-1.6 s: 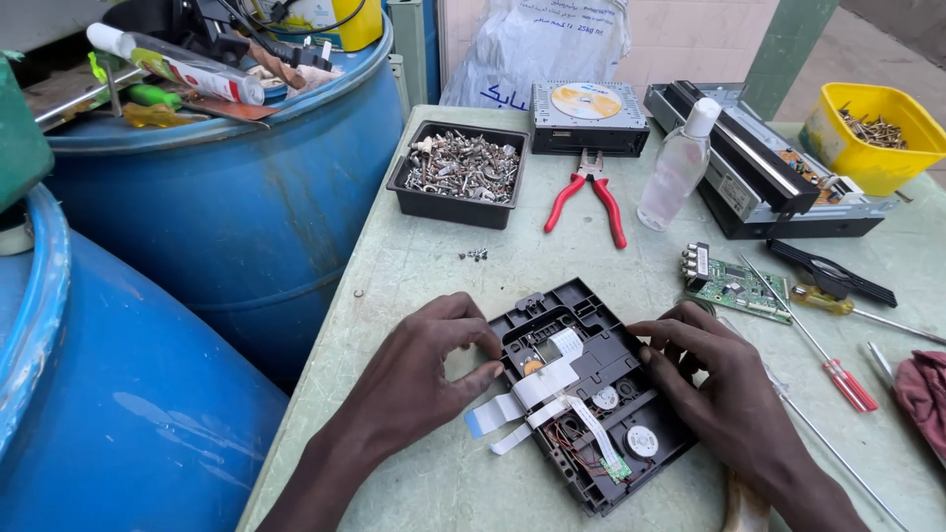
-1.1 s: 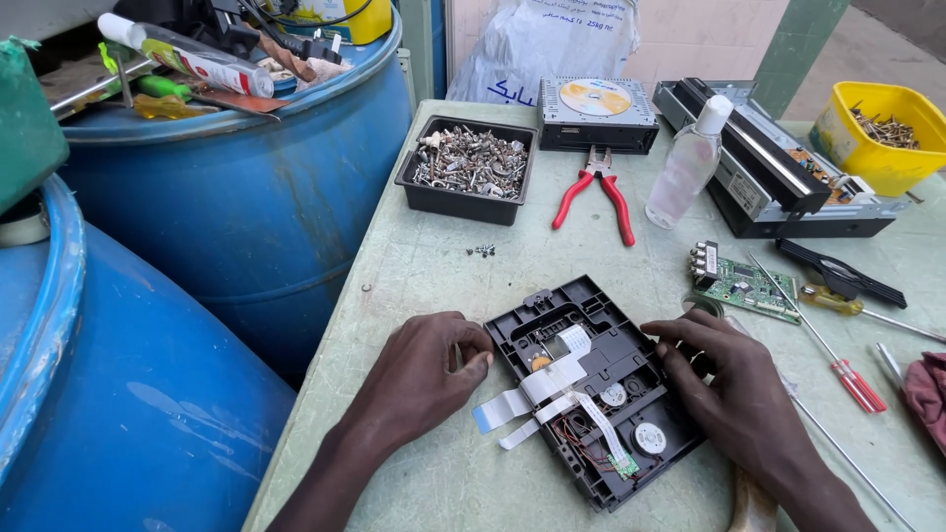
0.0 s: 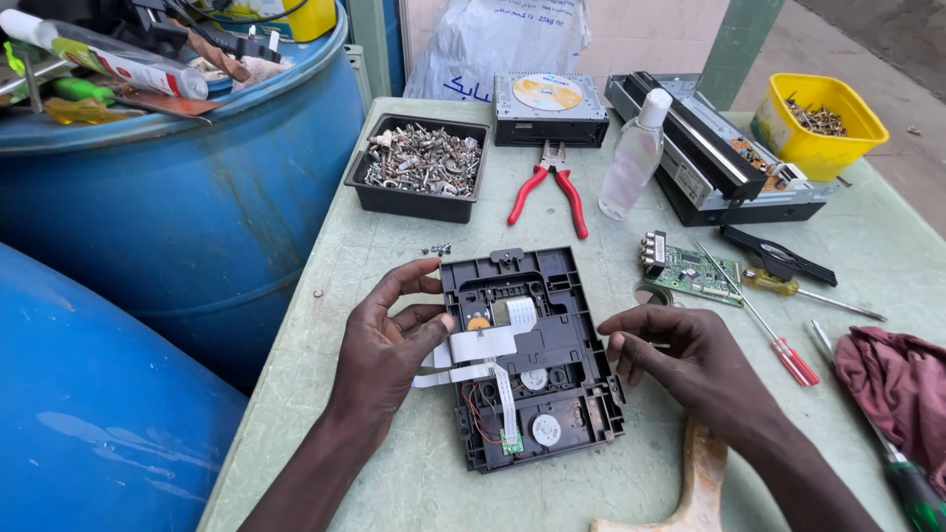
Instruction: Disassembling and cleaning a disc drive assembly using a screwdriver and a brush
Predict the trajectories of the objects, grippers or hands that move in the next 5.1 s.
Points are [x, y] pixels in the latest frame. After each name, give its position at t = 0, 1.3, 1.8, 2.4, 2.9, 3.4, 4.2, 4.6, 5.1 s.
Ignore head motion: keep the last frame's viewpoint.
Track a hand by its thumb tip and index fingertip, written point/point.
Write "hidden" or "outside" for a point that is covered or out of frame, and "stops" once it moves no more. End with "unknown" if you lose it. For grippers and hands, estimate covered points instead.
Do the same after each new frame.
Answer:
black disc drive mechanism: [532, 358] [533, 341] [534, 339] [532, 339] [529, 346] [527, 347] [516, 343] [524, 341] [490, 344]
wide wooden paintbrush: [692, 517] [692, 517] [707, 522] [724, 528] [623, 284] [643, 330] [633, 385] [709, 375] [599, 341]
left hand: [452, 323]/[439, 262] [469, 328]/[446, 259] [495, 332]/[463, 268] [554, 432]/[509, 290] [559, 440]/[507, 297] [558, 440]/[507, 301] [542, 437]/[510, 306] [567, 438]/[506, 290] [547, 453]/[488, 284]
right hand: [613, 343]/[595, 337] [645, 366]/[651, 376] unknown

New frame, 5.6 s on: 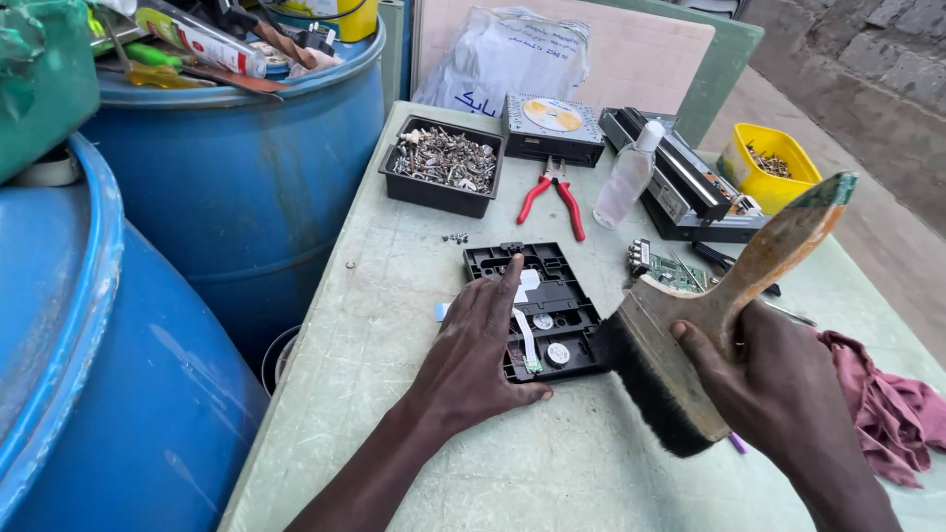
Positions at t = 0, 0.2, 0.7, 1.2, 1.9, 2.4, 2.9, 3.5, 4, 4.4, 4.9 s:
black disc drive mechanism: [535, 310] [533, 310] [529, 310] [534, 310] [561, 306] [556, 309] [550, 311] [548, 305] [545, 299] stops
wide wooden paintbrush: [698, 328] [669, 333] [664, 316] [665, 332] [837, 373] [708, 391] [690, 379] stops
red-handled screwdriver: [756, 300] [756, 300] [756, 300] [756, 300] [756, 300] [756, 300] [749, 314] [657, 259] [633, 259] [641, 263] [646, 287]
left hand: [555, 399]/[517, 256] [561, 399]/[518, 257] [564, 400]/[517, 259] [565, 399]/[520, 258] [549, 379]/[558, 302] [535, 356]/[545, 326] [512, 357]/[526, 344] [518, 357]/[525, 347] [514, 346]/[520, 347] [516, 346]/[521, 350] [521, 342]/[520, 346]
right hand: [673, 327]/[693, 334] [653, 330]/[681, 352] [640, 323]/[673, 348] [650, 324]/[657, 317] [834, 372]/[856, 385] [721, 371]/[705, 368] [751, 322]/[754, 334] [683, 306]/[665, 298] [692, 318]/[668, 308] [712, 323]/[700, 306] [742, 300]/[711, 314]

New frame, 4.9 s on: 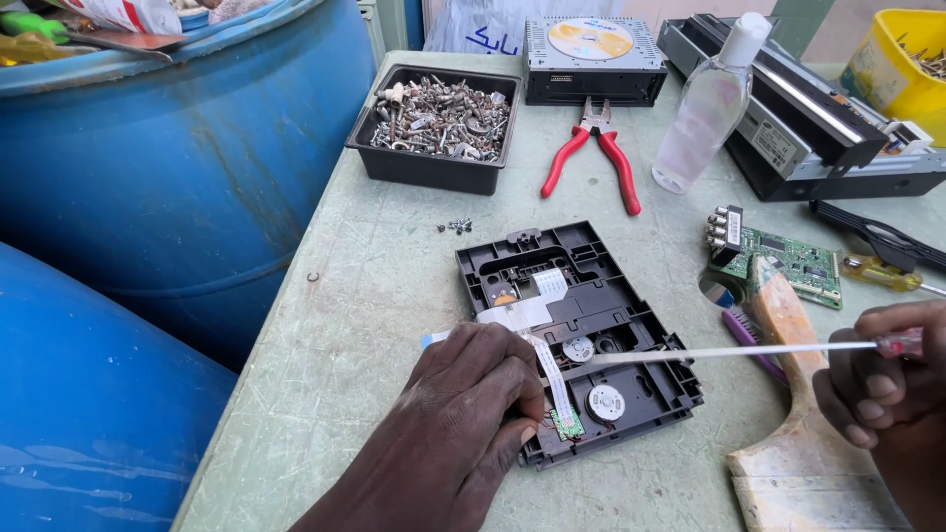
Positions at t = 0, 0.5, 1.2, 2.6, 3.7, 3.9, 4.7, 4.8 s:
black disc drive mechanism: [576, 337] [568, 339] [554, 352] [549, 341] [554, 341] [549, 349] [567, 356] [568, 354]
red-handled screwdriver: [769, 350] [666, 427] [665, 440] [584, 433] [588, 424] [597, 398] [655, 436] [650, 447]
right hand: [930, 316]/[865, 337] [585, 433]/[573, 402] [587, 415]/[602, 449] [561, 415]/[589, 431] [569, 411]/[572, 400] [603, 367]/[603, 362] [574, 420]/[570, 425] [573, 424]/[571, 438]

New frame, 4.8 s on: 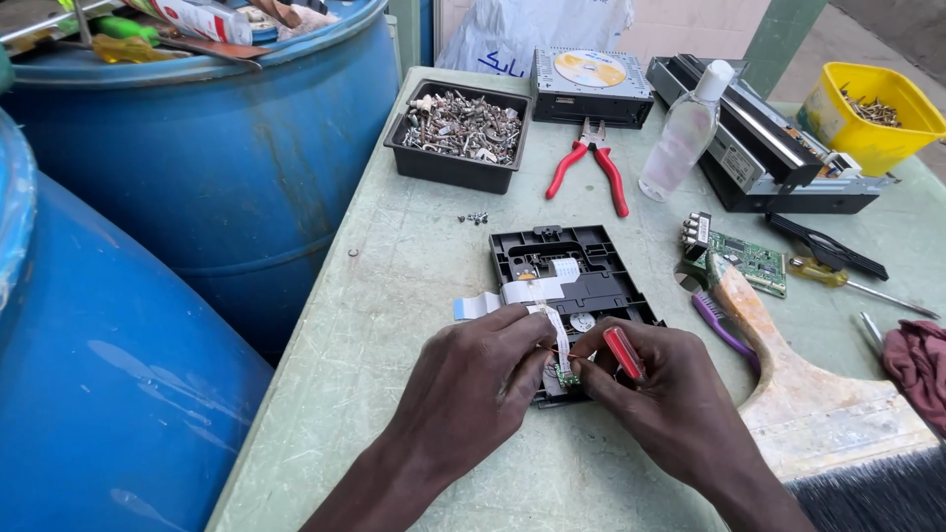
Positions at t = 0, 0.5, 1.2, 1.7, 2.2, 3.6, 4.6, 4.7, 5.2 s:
red-handled screwdriver: [634, 369] [645, 369] [697, 362] [689, 367] [684, 369] [751, 339] [739, 350] [739, 351] [730, 351]
left hand: [545, 353]/[552, 348] [554, 370]/[553, 368] [559, 380]/[558, 377] [555, 377]/[564, 366] [528, 374]/[559, 381] [547, 379]/[554, 377] [549, 369]/[559, 356] [550, 369]/[560, 355] [534, 368]/[550, 364]
right hand: [575, 365]/[573, 376] [586, 362]/[574, 360] [634, 319]/[603, 339] [627, 327]/[594, 345] [619, 332]/[588, 348] [705, 322]/[685, 353] [686, 331]/[653, 379] [688, 333]/[655, 377] [678, 331]/[643, 368]

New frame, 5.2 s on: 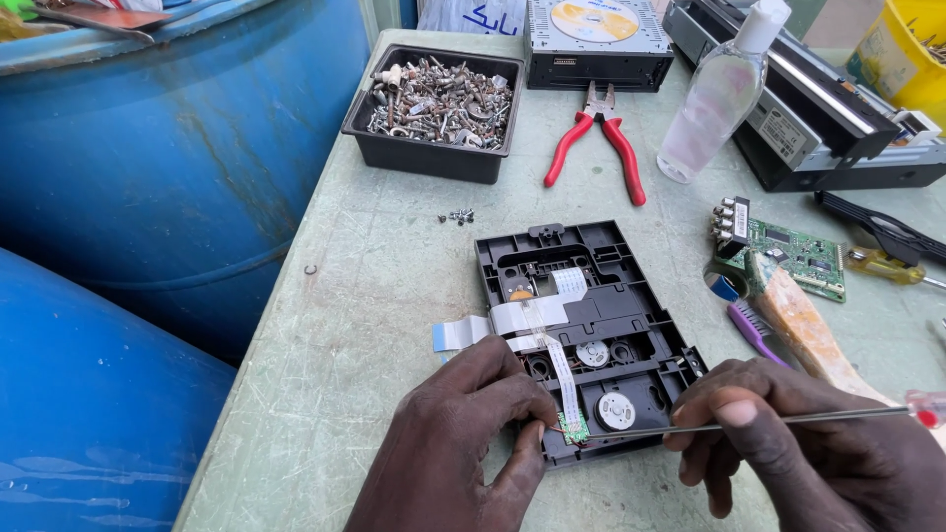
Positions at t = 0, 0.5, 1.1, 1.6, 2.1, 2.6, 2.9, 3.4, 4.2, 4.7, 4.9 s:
red-handled screwdriver: [798, 418] [778, 425] [781, 429] [778, 429] stops
right hand: [724, 389]/[674, 427] [697, 400]/[649, 428] [702, 405]/[647, 425] [706, 400]/[655, 438] [701, 410]/[650, 443] [696, 422]/[645, 442] [697, 418]/[642, 432] stops

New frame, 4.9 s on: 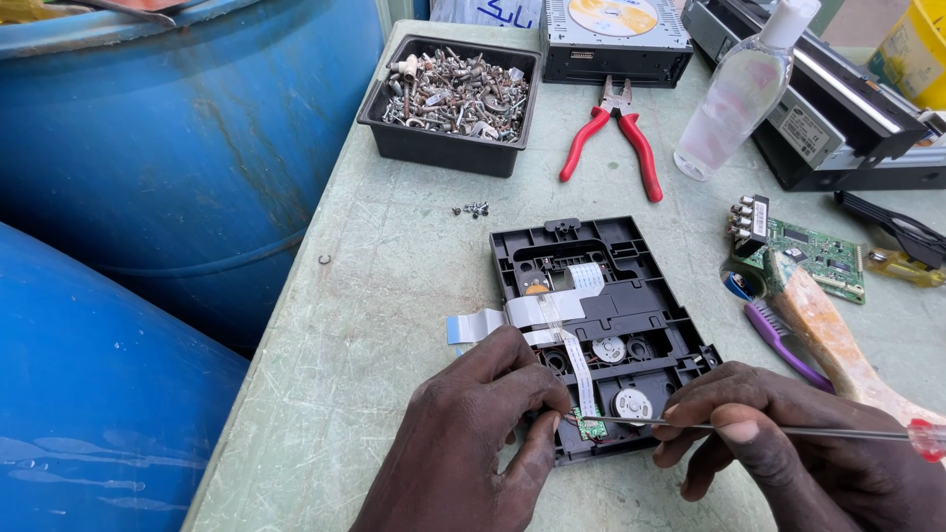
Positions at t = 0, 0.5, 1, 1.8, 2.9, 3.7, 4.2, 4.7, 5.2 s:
black disc drive mechanism: [599, 332] [599, 333] [598, 332] [596, 324] [606, 242] stops
red-handled screwdriver: [798, 430] [795, 430] [799, 428] [807, 419] [770, 324] stops
left hand: [549, 419]/[568, 414] [547, 419]/[568, 413] [549, 420]/[568, 414] [582, 450]/[569, 397] [565, 334]/[563, 297] stops
right hand: [719, 405]/[659, 424] [712, 403]/[655, 426] [724, 404]/[659, 425] [730, 386]/[669, 412] [670, 307]/[637, 304] [666, 311]/[634, 309] stops

